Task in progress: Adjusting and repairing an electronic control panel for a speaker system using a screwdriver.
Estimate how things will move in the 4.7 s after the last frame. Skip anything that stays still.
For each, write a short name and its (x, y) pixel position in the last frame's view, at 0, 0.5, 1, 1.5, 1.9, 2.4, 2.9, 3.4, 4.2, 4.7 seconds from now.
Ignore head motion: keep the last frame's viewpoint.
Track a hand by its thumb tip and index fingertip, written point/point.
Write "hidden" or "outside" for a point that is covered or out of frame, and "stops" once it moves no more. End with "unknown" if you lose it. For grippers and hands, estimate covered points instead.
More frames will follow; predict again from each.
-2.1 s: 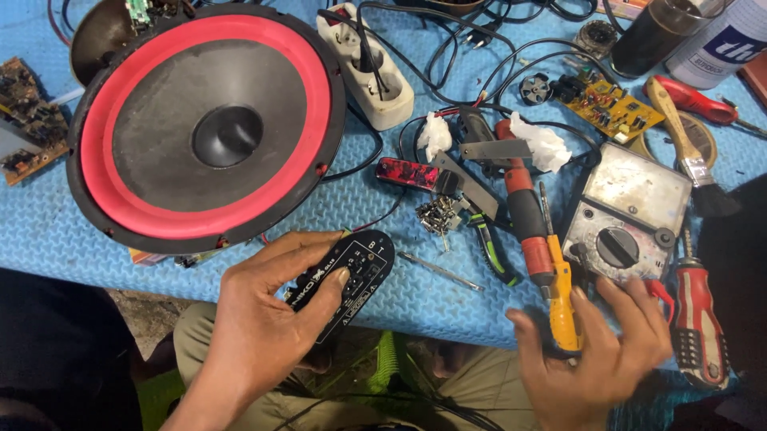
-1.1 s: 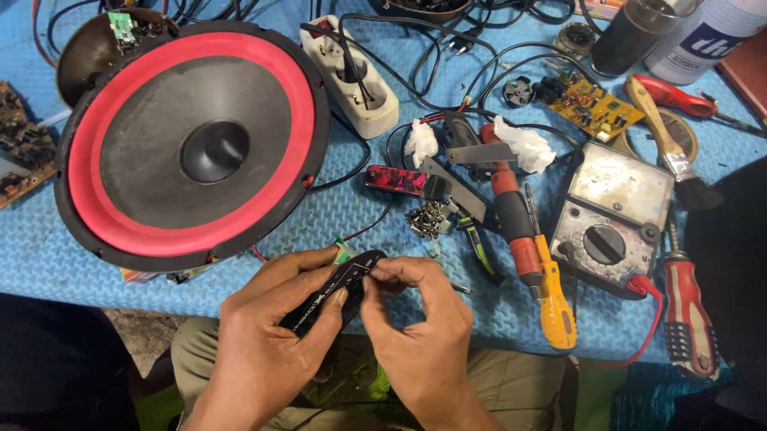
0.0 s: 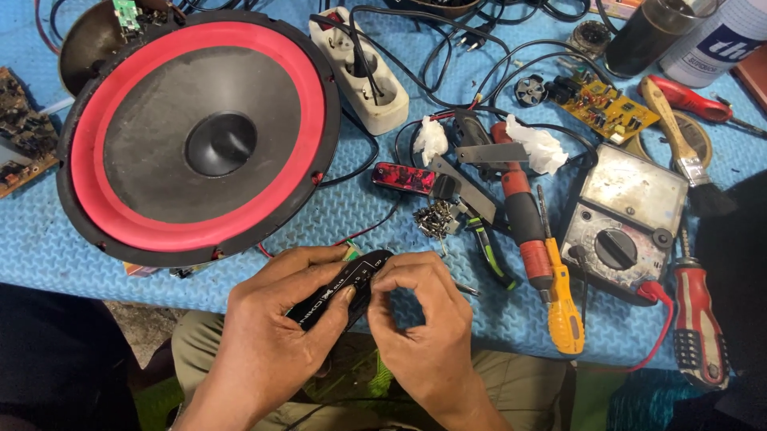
black oval control panel with circuit board: (339, 293) (339, 288) (339, 270) (347, 270) (350, 289) stops
yellow-handled screwdriver: (560, 281) (560, 281) (560, 281) (560, 281) (563, 283) (584, 286) (615, 309) (573, 343) (541, 347) (521, 350)
small metal screw: hidden hidden hidden hidden hidden hidden hidden (444, 274) (429, 282) (421, 297)
left hand: (349, 294)/(354, 263) (346, 294)/(353, 257) (338, 261)/(344, 222) (383, 306)/(387, 278) (437, 252)/(434, 230) (425, 240)/(436, 227) (428, 243)/(431, 231) (433, 270)/(445, 268) (391, 287)/(428, 276) (405, 310)/(419, 284)
right hand: (377, 287)/(379, 288) (378, 280)/(375, 275) (470, 229)/(472, 232) (547, 305)/(581, 283) (542, 310)/(579, 284) (591, 313)/(608, 303) (614, 347)/(641, 321) (598, 369)/(590, 347) (562, 371)/(557, 354) (549, 372)/(543, 348)

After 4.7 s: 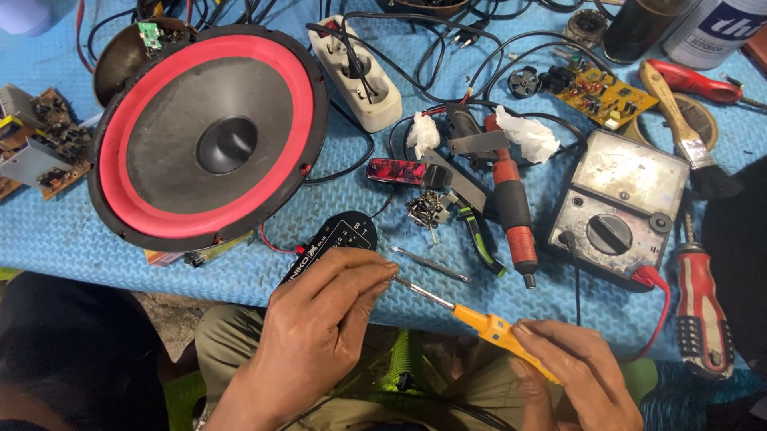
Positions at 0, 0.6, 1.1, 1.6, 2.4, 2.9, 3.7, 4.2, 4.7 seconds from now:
black oval control panel with circuit board: (326, 259) (327, 264) (327, 263) (330, 264) (322, 267) (317, 266) (322, 270) (327, 274) (327, 274)
yellow-handled screwdriver: (491, 328) (447, 291) (437, 283) (435, 280) (442, 285) (429, 284) (569, 336) (540, 346) (564, 363)
small metal screw: (394, 278) (365, 245) (358, 240) hidden hidden hidden hidden hidden hidden
left hand: (380, 290)/(392, 265) (336, 265)/(310, 219) (337, 261)/(324, 221) (333, 257)/(328, 224) (328, 259)/(320, 226) (332, 259)/(321, 226) (329, 285)/(302, 232) (301, 292)/(274, 260) (388, 335)/(393, 323)
right hand: (523, 351)/(517, 328) (474, 313)/(467, 296) (462, 307)/(456, 286) (442, 307)/(455, 263) (457, 318)/(477, 291) (459, 300)/(466, 280) (624, 367)/(640, 363) (575, 369)/(603, 371) (598, 386)/(601, 390)

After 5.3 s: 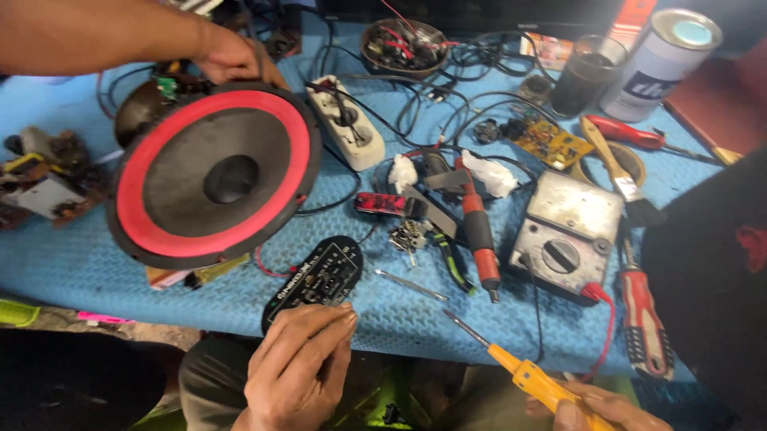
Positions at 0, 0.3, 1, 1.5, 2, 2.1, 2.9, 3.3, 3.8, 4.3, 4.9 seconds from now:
yellow-handled screwdriver: (532, 378) (477, 365) (412, 398) (414, 387) (379, 382) (379, 380) (402, 374) (397, 371) (378, 368) (377, 376) (464, 372)
left hand: (353, 335)/(355, 321) (275, 332)/(273, 322) (271, 348)/(251, 316) (275, 342)/(254, 320) (280, 341)/(267, 329) (280, 340)/(267, 328) (282, 335)/(270, 319) (282, 337)/(262, 317) (284, 336)/(263, 336) (288, 334)/(275, 323) (283, 339)/(250, 323)
right hand: (572, 399)/(561, 384) (510, 383)/(519, 386) (459, 407)/(423, 399) (456, 399)/(430, 374) (404, 414)/(416, 395) (404, 410)/(414, 392) (434, 424)/(440, 385) (440, 401)/(431, 376) (398, 403)/(420, 360) (390, 418)/(392, 385) outside/(494, 388)

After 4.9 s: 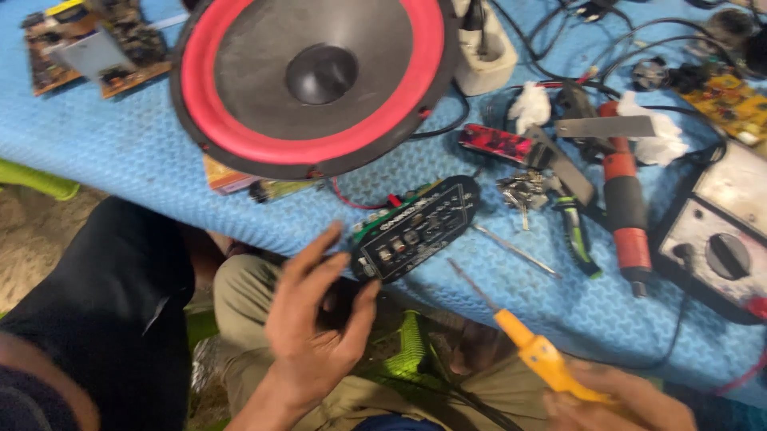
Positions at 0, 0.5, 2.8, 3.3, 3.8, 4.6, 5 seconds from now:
yellow-handled screwdriver: (539, 353) (646, 360) hidden hidden (487, 409) (475, 397) (490, 362)
small metal screw: hidden hidden (413, 355) (389, 365) (374, 365) (372, 340) (403, 281)
left hand: (370, 284)/(341, 260) (511, 306)/(514, 292) (415, 363)/(391, 338) (391, 376)/(365, 353) (376, 378)/(358, 353) (381, 359)/(369, 315) (357, 296)/(329, 266)
right hand: outside/(574, 378) (649, 385)/(670, 392) unknown

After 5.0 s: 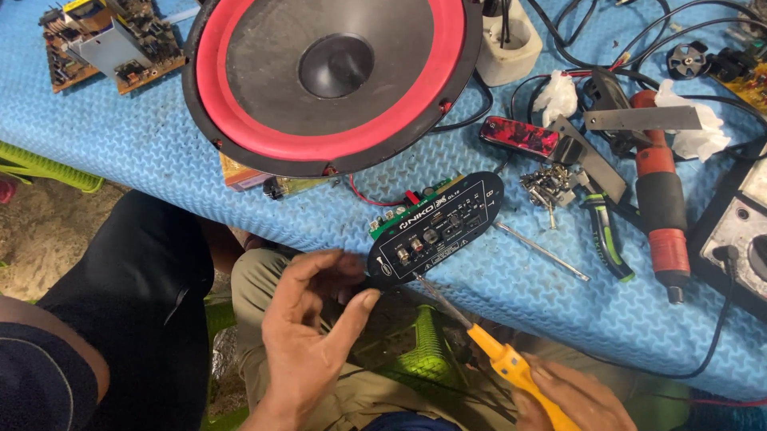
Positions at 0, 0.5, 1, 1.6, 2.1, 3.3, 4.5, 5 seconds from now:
yellow-handled screwdriver: (508, 364) (491, 351) (491, 347) (490, 347) (490, 348) (492, 355) (482, 369) (492, 370)
small metal screw: (418, 278) (400, 271) (399, 269) (400, 268) (398, 267) (404, 269) hidden hidden
left hand: (372, 294)/(344, 264) (385, 280)/(371, 273) (384, 281)/(371, 271) (382, 281)/(373, 271) (380, 282)/(371, 274) (384, 281)/(375, 280) (387, 292)/(377, 289) (396, 300)/(387, 294)
right hand: (520, 392)/(534, 366) (504, 374)/(515, 352) (505, 368)/(516, 344) (505, 375)/(515, 354) (499, 383)/(508, 359) (538, 401)/(543, 367) (509, 369)/(521, 370) (502, 387)/(516, 357)

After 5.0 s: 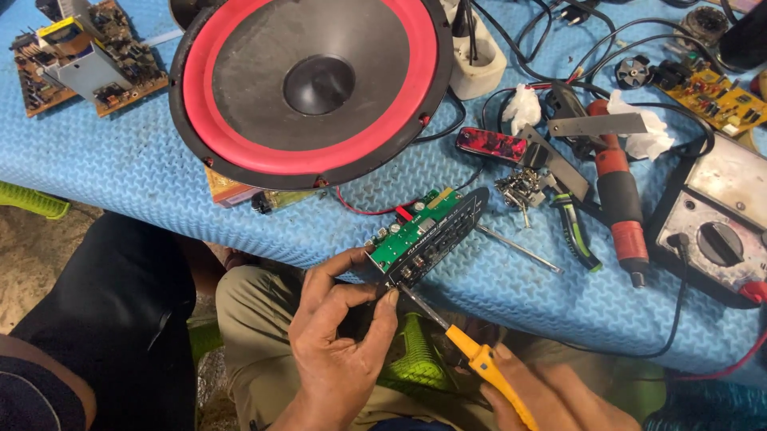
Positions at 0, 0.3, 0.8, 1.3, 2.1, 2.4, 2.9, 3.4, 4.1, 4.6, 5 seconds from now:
black oval control panel with circuit board: (429, 238) (427, 237) (426, 236) (433, 239) (432, 234) (436, 243) (420, 270) (414, 279) (418, 293) stops
yellow-handled screwdriver: (483, 360) (480, 365) (483, 361) (492, 358) (507, 336) (509, 304) (518, 268) (516, 261) (516, 270) (518, 280) (517, 276)
left hand: (390, 298)/(381, 293) (393, 299)/(382, 300) (392, 301)/(382, 303) (399, 305)/(393, 307) (433, 255)/(415, 203) (425, 242)/(429, 216) (397, 259)/(400, 249) (400, 263)/(406, 233) (405, 278)/(419, 216) (423, 302)/(427, 224) (418, 310)/(425, 225)
right hand: (493, 376)/(504, 345) (481, 391)/(499, 355) (481, 387)/(501, 350) (508, 356)/(512, 379) (484, 364)/(489, 334) (470, 318)/(472, 306) (462, 285)/(491, 285) (461, 283)/(489, 282) (460, 291)/(492, 290) (459, 294)/(493, 300) (457, 293)/(492, 301)

